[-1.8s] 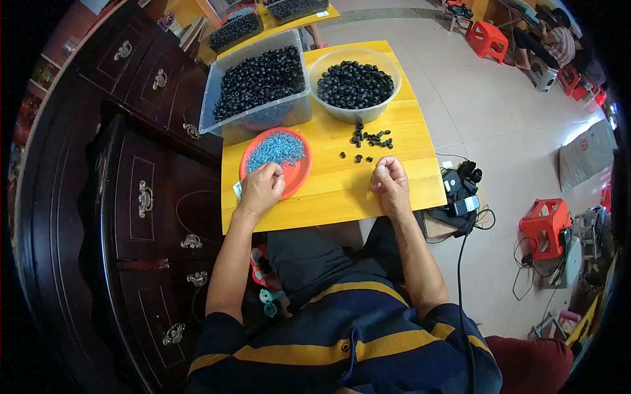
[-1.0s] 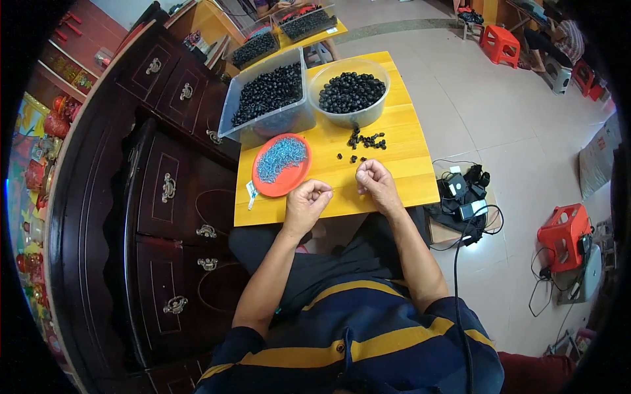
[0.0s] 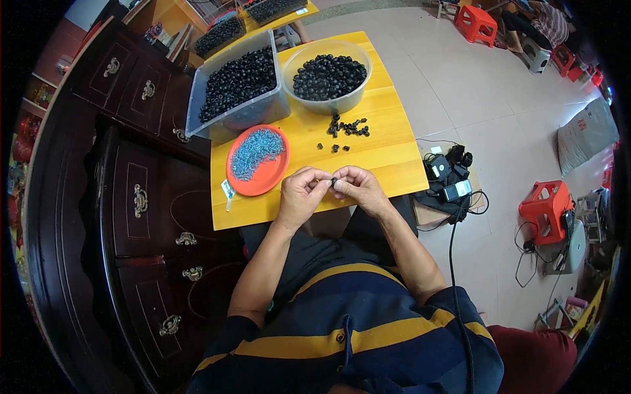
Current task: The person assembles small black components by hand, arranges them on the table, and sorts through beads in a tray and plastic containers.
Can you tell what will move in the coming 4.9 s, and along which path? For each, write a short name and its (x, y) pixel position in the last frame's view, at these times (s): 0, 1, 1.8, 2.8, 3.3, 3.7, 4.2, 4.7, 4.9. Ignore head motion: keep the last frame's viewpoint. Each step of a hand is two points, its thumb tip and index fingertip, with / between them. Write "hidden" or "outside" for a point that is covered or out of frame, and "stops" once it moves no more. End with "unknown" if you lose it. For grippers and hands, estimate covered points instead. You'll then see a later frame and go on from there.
black plastic cap: (333, 182) (349, 169) (344, 169) (342, 169) (341, 178) (339, 176) (339, 178) (342, 175) (346, 168)
small black plastic insert: (319, 146) (321, 148) (330, 167) (340, 169) hidden hidden hidden hidden hidden
left hand: (325, 182)/(328, 178) (320, 154)/(321, 140) (328, 170)/(325, 166) (336, 176)/(336, 169) (340, 189)/(346, 172) (340, 187)/(343, 172) (339, 187)/(342, 173) (345, 187)/(346, 171) (343, 180)/(338, 169)
right hand: (335, 183)/(332, 180) (354, 169)/(351, 165) (350, 169)/(343, 162) (348, 167)/(345, 165) (346, 173)/(349, 171) (345, 170)/(348, 173) (344, 171)/(347, 173) (350, 169)/(350, 170) (353, 164)/(349, 161)

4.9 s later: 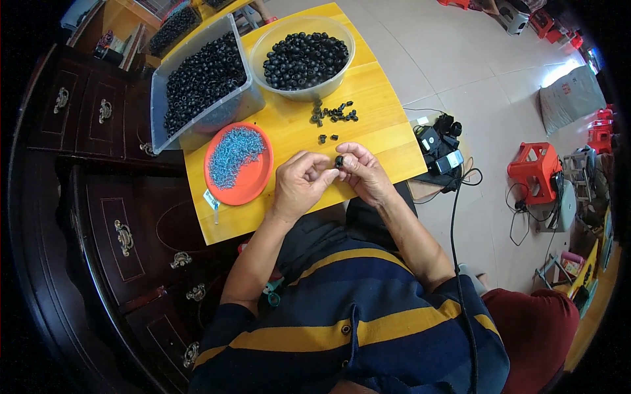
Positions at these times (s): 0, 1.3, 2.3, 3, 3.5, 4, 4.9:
black plastic cap: (339, 161) (337, 163) (328, 181) (327, 185) (328, 176) (327, 179) (326, 183)
left hand: (338, 175)/(331, 164) (331, 163)/(328, 173) (335, 194)/(334, 172) (330, 196)/(335, 174) (324, 184)/(323, 174) (325, 188)/(320, 177) (330, 195)/(327, 177)
right hand: (347, 156)/(341, 152) (340, 164)/(337, 159) (337, 179)/(333, 176) (333, 183)/(334, 176) (337, 174)/(334, 172) stops

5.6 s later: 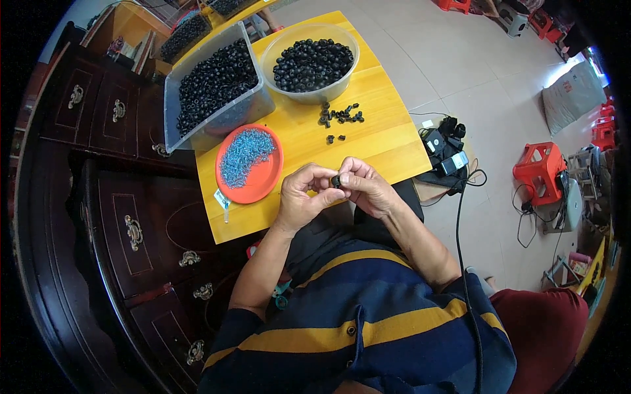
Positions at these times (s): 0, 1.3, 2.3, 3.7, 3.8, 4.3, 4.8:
left hand: (343, 194)/(337, 175) (339, 194)/(336, 178) (340, 194)/(337, 176) (332, 185)/(335, 172) (335, 183)/(336, 171) (332, 184)/(333, 174) (332, 178)/(339, 166)

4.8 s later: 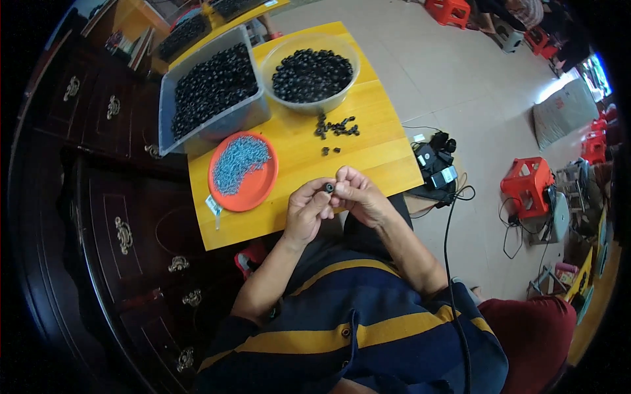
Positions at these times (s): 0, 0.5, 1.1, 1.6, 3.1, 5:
black plastic cap: (328, 188) (322, 195) (319, 196) (317, 198) (311, 180) hidden
left hand: (324, 192)/(331, 181) (316, 199)/(327, 189) (317, 201)/(321, 189) (318, 204)/(321, 192) (297, 203)/(300, 185) (262, 174)/(259, 171)
right hand: (339, 184)/(343, 185) (332, 191)/(336, 188) (326, 194)/(331, 189) (324, 196)/(331, 194) (316, 178)/(323, 174) (337, 156)/(337, 152)

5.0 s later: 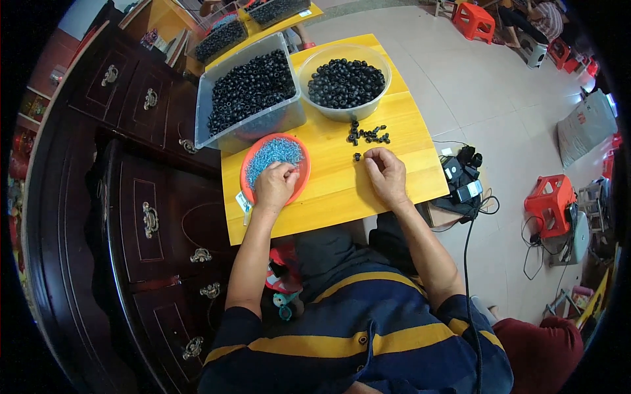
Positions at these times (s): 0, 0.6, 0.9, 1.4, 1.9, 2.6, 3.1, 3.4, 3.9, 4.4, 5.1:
black plastic cap: hidden hidden hidden hidden (364, 152) (365, 167) (364, 160) (356, 163) hidden hidden hidden
left hand: (296, 173)/(293, 170) (296, 176)/(296, 171) (293, 181)/(292, 178) (294, 181)/(294, 175) (292, 178)/(292, 175) (289, 172)/(291, 169) (289, 171)/(292, 166) (281, 174)/(283, 169) (286, 174)/(291, 172) (320, 191)/(322, 189) (328, 206)/(332, 196)
right hand: (369, 161)/(370, 156) (354, 142)/(354, 132) (353, 143)/(354, 136) (350, 144)/(352, 138) (364, 158)/(366, 149) (364, 173)/(365, 162) (366, 170)/(364, 161) (359, 172)/(358, 165) (359, 167)/(355, 173) (328, 194)/(326, 202) (329, 200)/(330, 207)

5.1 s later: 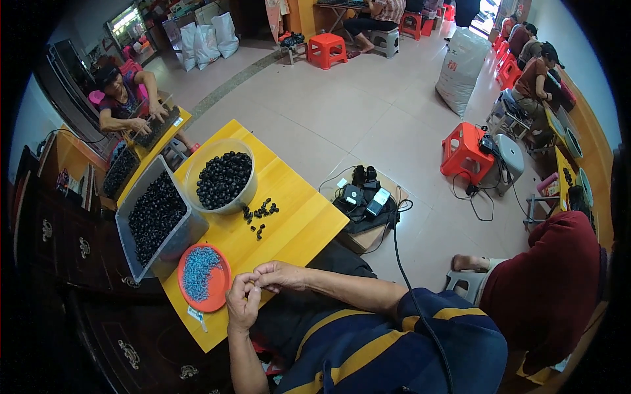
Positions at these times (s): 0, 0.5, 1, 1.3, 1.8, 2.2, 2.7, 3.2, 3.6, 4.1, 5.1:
black plastic cap: hidden hidden hidden hidden hidden (269, 260) (268, 263) (268, 261) (268, 260) (270, 255) (276, 246)
tiny blue pin: hidden hidden hidden hidden (255, 274) (256, 269) (260, 264) (263, 264) hidden hidden hidden
left hand: (255, 286)/(254, 277) (224, 283)/(223, 278) (255, 285)/(249, 276) (257, 279)/(255, 275) (251, 279)/(252, 278) (252, 272)/(252, 270) (256, 268)/(255, 265) (259, 268)/(258, 264) (263, 265)/(261, 262) (268, 260)/(263, 247) (264, 239)/(256, 236)
right hand: (255, 281)/(259, 287) (261, 268)/(263, 273) (260, 268)/(264, 273) (260, 270)/(264, 275) (265, 260)/(266, 262) (269, 260)/(263, 257) (270, 264)/(265, 259) (271, 263)/(266, 258) (271, 261)/(267, 258) (273, 250)/(270, 248) (280, 244)/(276, 242)

